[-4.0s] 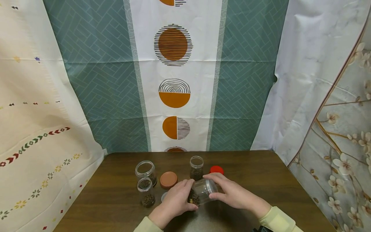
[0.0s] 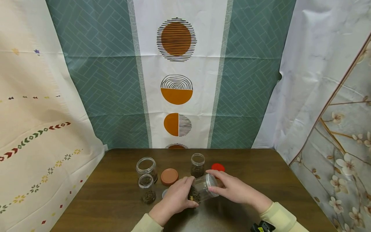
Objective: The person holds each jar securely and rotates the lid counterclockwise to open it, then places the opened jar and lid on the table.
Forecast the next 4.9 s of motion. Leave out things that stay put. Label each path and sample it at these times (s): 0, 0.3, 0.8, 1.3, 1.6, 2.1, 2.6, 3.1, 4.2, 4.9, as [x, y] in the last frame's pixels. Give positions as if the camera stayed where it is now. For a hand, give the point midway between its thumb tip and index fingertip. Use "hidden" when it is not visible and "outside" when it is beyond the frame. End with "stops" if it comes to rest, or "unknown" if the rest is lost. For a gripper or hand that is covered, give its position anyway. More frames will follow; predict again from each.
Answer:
silver metal lid: [213, 183] [213, 183] [213, 184] [213, 184] [212, 183] [212, 182] [213, 184] [213, 184] [217, 178] [223, 177]
right hand: [207, 181] [207, 182] [207, 183] [206, 183] [206, 178] [206, 180] [206, 182] [206, 183] [212, 177] [217, 175]

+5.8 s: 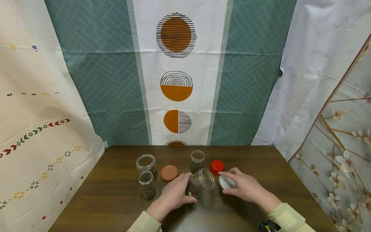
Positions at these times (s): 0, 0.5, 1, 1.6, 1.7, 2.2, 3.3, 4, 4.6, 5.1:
silver metal lid: [227, 183] [225, 186] stops
right hand: [219, 183] [218, 187] [216, 189] [216, 191] [215, 190] [215, 190] [216, 186] stops

